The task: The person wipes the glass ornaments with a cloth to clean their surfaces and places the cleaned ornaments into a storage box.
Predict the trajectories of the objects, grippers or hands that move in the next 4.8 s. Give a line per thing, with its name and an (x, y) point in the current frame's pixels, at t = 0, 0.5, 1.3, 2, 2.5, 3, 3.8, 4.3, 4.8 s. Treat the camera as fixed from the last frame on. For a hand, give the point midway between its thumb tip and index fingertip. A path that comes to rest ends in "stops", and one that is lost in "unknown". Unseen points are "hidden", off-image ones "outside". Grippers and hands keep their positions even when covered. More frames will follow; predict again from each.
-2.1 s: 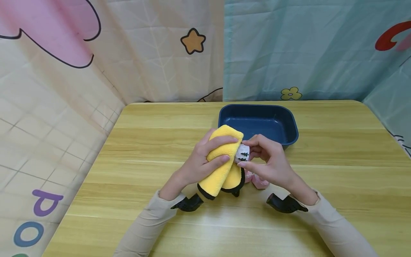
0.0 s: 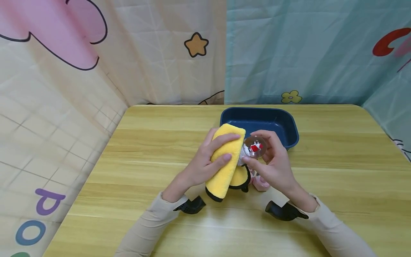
snow globe with white base: (251, 148) (248, 150) (242, 151) (241, 152) (240, 152) (240, 153) (244, 154) stops
right hand: (247, 148) (244, 148) (243, 149) (242, 156) (240, 158) (238, 159) (242, 154) stops

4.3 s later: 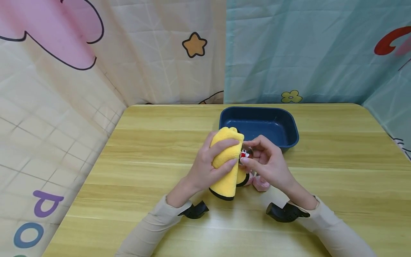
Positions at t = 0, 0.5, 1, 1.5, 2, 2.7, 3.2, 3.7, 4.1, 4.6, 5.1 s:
yellow cloth with black trim: (227, 162) (224, 163) (221, 165) (219, 165) (219, 165) (223, 165) (225, 165) (226, 165) (225, 165) stops
snow globe with white base: (245, 155) (242, 155) (237, 159) (235, 160) (235, 160) (239, 160) (244, 158) (244, 157) (243, 157) stops
left hand: (236, 153) (234, 150) (230, 150) (228, 149) (228, 148) (233, 150) (237, 157) (237, 155) (236, 153) (234, 151) (233, 151)
right hand: (242, 155) (240, 157) (236, 161) (233, 168) (233, 166) (239, 162) (241, 158) (242, 157) (241, 158) (239, 159) (237, 159)

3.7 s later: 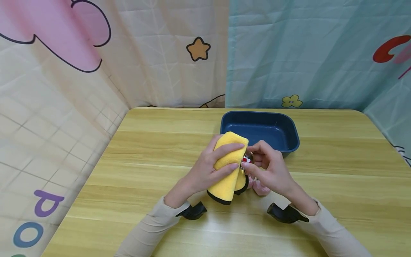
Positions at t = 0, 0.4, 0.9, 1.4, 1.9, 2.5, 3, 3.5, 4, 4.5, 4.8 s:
left hand: (239, 157) (239, 155) (237, 153) (236, 153) (234, 152) (234, 153) (233, 151) (232, 149) (234, 151) stops
right hand: (243, 160) (243, 161) (241, 161) (239, 161) (240, 162) (240, 167) (239, 168) (240, 166) (240, 162) stops

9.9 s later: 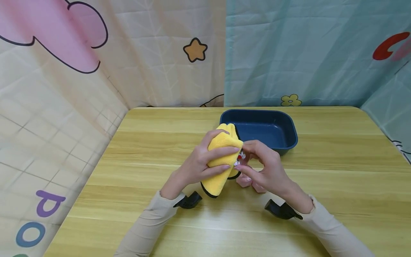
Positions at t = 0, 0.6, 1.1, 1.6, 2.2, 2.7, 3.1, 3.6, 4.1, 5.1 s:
left hand: (232, 160) (231, 157) (228, 159) (229, 157) (233, 156) (233, 158) (233, 157) (234, 155) (234, 153) (229, 148)

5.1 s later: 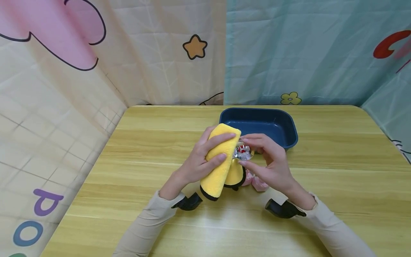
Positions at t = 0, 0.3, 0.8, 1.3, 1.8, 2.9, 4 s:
yellow cloth with black trim: (222, 161) (217, 161) (209, 159) (207, 162) (206, 162) (208, 162) (210, 165)
snow globe with white base: (242, 152) (242, 150) (266, 130) (274, 129) (277, 132) stops
left hand: (230, 146) (224, 145) (217, 143) (215, 146) (214, 146) (216, 148) (219, 150)
right hand: (241, 153) (247, 145) (270, 126) (274, 126) (276, 128) (275, 128) (284, 133)

